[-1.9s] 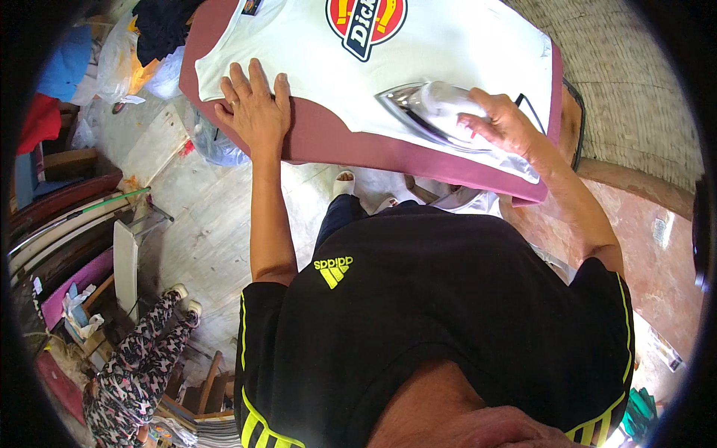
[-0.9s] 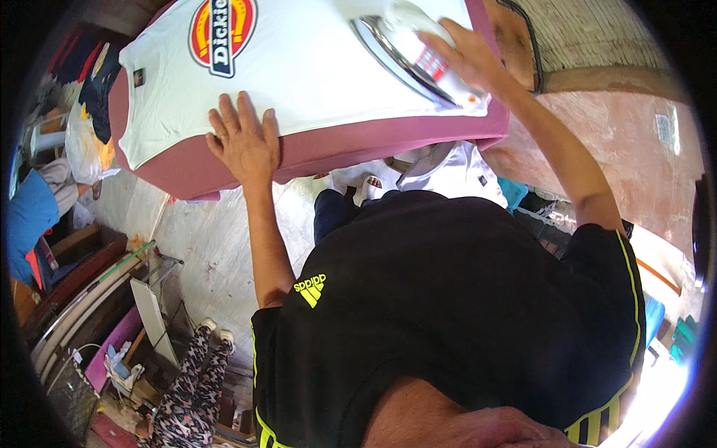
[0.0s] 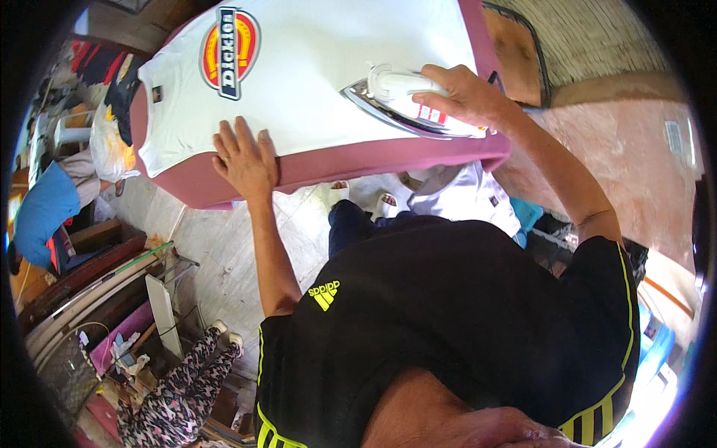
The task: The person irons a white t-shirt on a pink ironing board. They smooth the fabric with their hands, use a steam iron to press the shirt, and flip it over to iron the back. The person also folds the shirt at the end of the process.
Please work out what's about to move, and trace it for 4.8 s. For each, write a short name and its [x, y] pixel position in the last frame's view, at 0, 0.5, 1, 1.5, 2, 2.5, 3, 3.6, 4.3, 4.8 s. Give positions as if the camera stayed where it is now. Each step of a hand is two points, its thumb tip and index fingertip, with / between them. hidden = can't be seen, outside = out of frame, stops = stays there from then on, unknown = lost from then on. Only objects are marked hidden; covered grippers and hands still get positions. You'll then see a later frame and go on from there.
white steam iron: [412, 103] outside [411, 8] [444, 28] [463, 14] [340, 123] [271, 147] [166, 157] [241, 145] [182, 147]
white sleeveless Dickies t-shirt: [308, 58] [308, 58] [308, 58] [308, 58] [308, 58] [308, 58] [324, 59] [279, 57] [307, 53] [280, 53]
left hand: [265, 133]/[237, 119] [272, 138]/[244, 122] [273, 144]/[248, 124] [264, 142]/[240, 124] [264, 138]/[238, 123] [243, 144]/[224, 136] [167, 144]/[157, 154] [154, 162]/[158, 163] [162, 141]/[157, 150] [156, 144]/[157, 146]
right hand: [414, 94]/[421, 83] outside outside [445, 5]/outside outside [339, 119]/[353, 102] [262, 128]/[284, 120] [156, 155]/[170, 134] [231, 135]/[254, 122] [174, 143]/[192, 127]

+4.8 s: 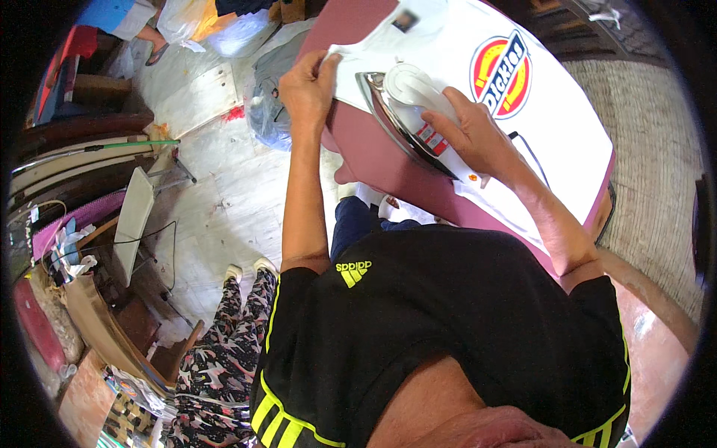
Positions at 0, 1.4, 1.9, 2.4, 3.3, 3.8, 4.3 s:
white steam iron: [417, 120] [431, 137] [364, 99] [365, 94] [483, 198] [552, 175] [571, 179]
left hand: [336, 57]/[327, 58] [341, 64]/[330, 65] [322, 53]/[319, 52] [324, 39]/[322, 45] [409, 114]/[390, 71] [470, 191]/[480, 147] [467, 189]/[470, 146]
right hand: [427, 115]/[437, 109] [447, 148]/[455, 137] [378, 105]/[389, 85] [374, 100]/[389, 79] [496, 207]/[504, 203] [572, 177]/[562, 182] [579, 187]/[575, 175]

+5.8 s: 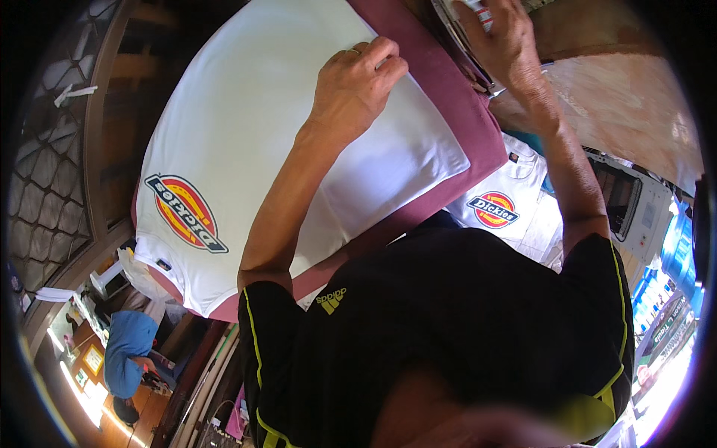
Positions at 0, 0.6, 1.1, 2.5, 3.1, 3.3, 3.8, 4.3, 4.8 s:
white steam iron: [468, 31] [486, 33] stops
white sleeveless Dickies t-shirt: [274, 134] [265, 157] [277, 171] [297, 208] [316, 170] [317, 177] [271, 219] [276, 212] [287, 203]
left hand: [389, 70]/[394, 71] [318, 157]/[303, 139] [245, 280]/[232, 275] [250, 332]/[250, 327] [169, 254]/[160, 248] [176, 257]/[172, 252] [159, 273]/[156, 270] [162, 261]/[157, 256] [199, 220]/[187, 210]
right hand: [457, 9]/outside [425, 123]/[407, 115] [450, 136]/[431, 116] [521, 217]/[511, 207] [193, 154]/[182, 141] [190, 176]/[184, 171] [179, 188]/[183, 179] [188, 176]/[186, 175] [181, 180]/[174, 177]

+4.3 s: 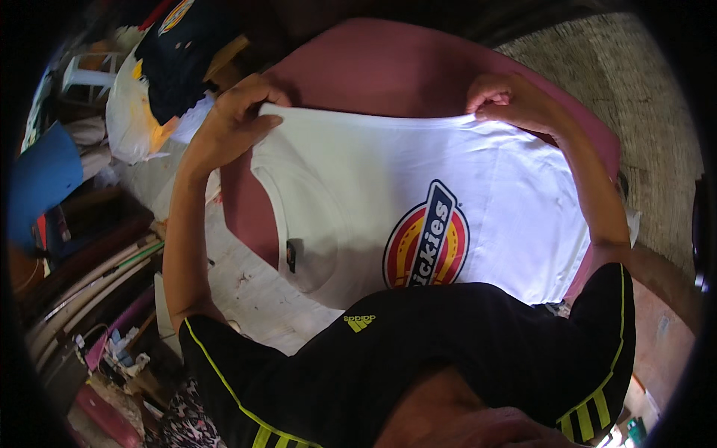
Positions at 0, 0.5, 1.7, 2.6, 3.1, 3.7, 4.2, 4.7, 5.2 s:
white steam iron: [633, 226] [633, 226] [633, 226] [633, 226] [606, 233] [577, 284] [583, 192] [585, 229] [582, 188]
white sleeveless Dickies t-shirt: [479, 224] [476, 221] [480, 207] [483, 223] stops
left hand: [275, 119]/[281, 106] [466, 169]/[481, 151] [581, 197]/[591, 187] [577, 198]/[590, 167] [577, 181]/[587, 161] [579, 163]/[593, 151] [566, 176]/[575, 148] [565, 171]/[574, 146] [564, 164]/[574, 143]
right hand: [477, 117]/[474, 113] [470, 110]/[470, 98] [602, 163]/[608, 159] [605, 264]/[613, 259] [623, 216]/[622, 209] [586, 270]/[590, 266] [610, 166]/[616, 161] [608, 207]/[616, 196] [611, 158]/[617, 158]

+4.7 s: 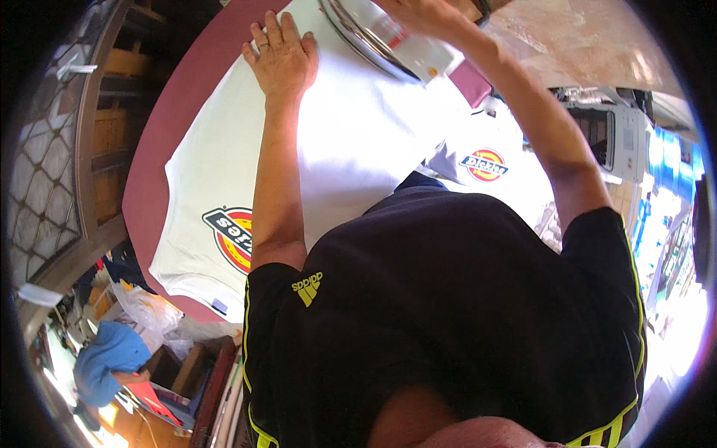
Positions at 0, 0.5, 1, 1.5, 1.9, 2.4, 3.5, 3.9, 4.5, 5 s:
white steam iron: [387, 36] [376, 5] [421, 80] [361, 36] [407, 109] outside [235, 71] outside [334, 145] [276, 173]
left hand: [310, 33]/[287, 11] [302, 32]/[286, 10] [297, 33]/[279, 11] [263, 76]/[228, 67] [255, 77]/[228, 64] [184, 141]/[175, 131] [201, 149]/[171, 150] [255, 132]/[208, 135] [381, 176]/[342, 166] [231, 235]/[205, 248]
right hand: outside outside [395, 51]/[391, 44] [325, 14]/[319, 4] [392, 103]/[382, 72] outside [217, 68]/[219, 44] outside [320, 136]/[311, 106] [263, 153]/[256, 122]

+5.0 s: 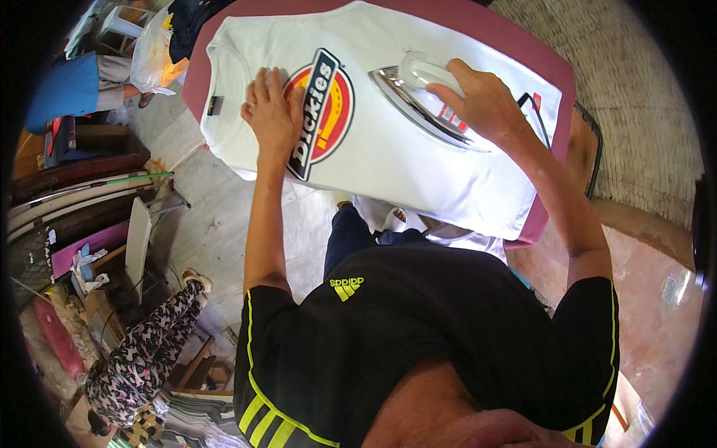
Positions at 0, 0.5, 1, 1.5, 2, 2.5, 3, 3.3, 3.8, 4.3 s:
white steam iron: [431, 101] [375, 19] [257, 18] [253, 28] [248, 27] [263, 20] outside outside [342, 9] [355, 21]
white sleeveless Dickies t-shirt: [387, 134] [394, 116] [330, 84] [340, 85] [344, 85] [361, 86] [392, 105] stops
left hand: [301, 89]/[274, 68] [243, 24]/[228, 28] [230, 30]/[224, 29] [223, 46]/[220, 45] [219, 47]/[216, 48] [220, 45]/[215, 46] [237, 27]/[221, 32] [231, 23]/[222, 28] [268, 37]/[236, 24] [293, 47]/[266, 33]
right hand: [429, 86]/[443, 71] [367, 3]/outside [239, 8]/outside [230, 10]/outside [217, 12]/outside [238, 15]/outside outside outside [335, 2]/outside [342, 8]/outside

